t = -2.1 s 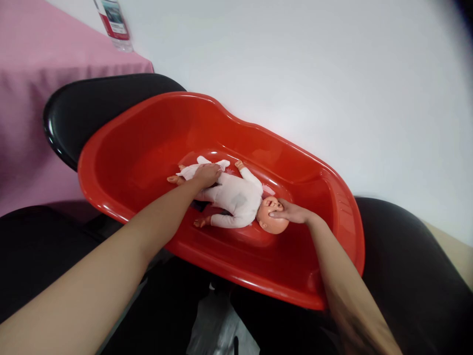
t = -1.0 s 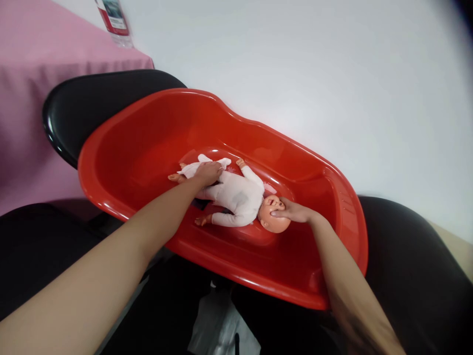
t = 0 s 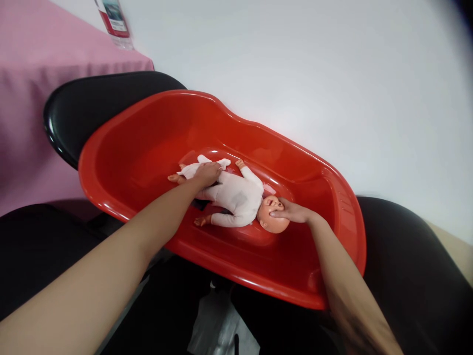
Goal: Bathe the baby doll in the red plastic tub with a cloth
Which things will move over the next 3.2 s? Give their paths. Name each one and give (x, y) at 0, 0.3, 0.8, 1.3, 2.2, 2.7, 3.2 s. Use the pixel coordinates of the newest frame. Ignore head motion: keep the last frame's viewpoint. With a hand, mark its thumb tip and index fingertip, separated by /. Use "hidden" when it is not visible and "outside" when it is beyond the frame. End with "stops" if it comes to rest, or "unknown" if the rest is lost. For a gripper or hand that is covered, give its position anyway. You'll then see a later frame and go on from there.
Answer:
small white cloth: (202, 166) (197, 164) (224, 167) (203, 166) (189, 164) stops
left hand: (221, 168)/(221, 170) (217, 167)/(217, 170) (240, 170)/(237, 174) (219, 167)/(220, 172) (207, 159)/(207, 164) (207, 159)/(208, 164) (210, 161)/(211, 165)

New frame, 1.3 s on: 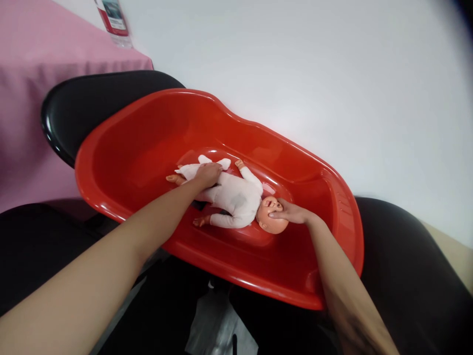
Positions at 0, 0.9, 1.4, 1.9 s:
small white cloth: (202, 166) (188, 164) stops
left hand: (218, 167)/(219, 172) (206, 159)/(206, 164) (206, 159)/(207, 164) (210, 162)/(210, 165)

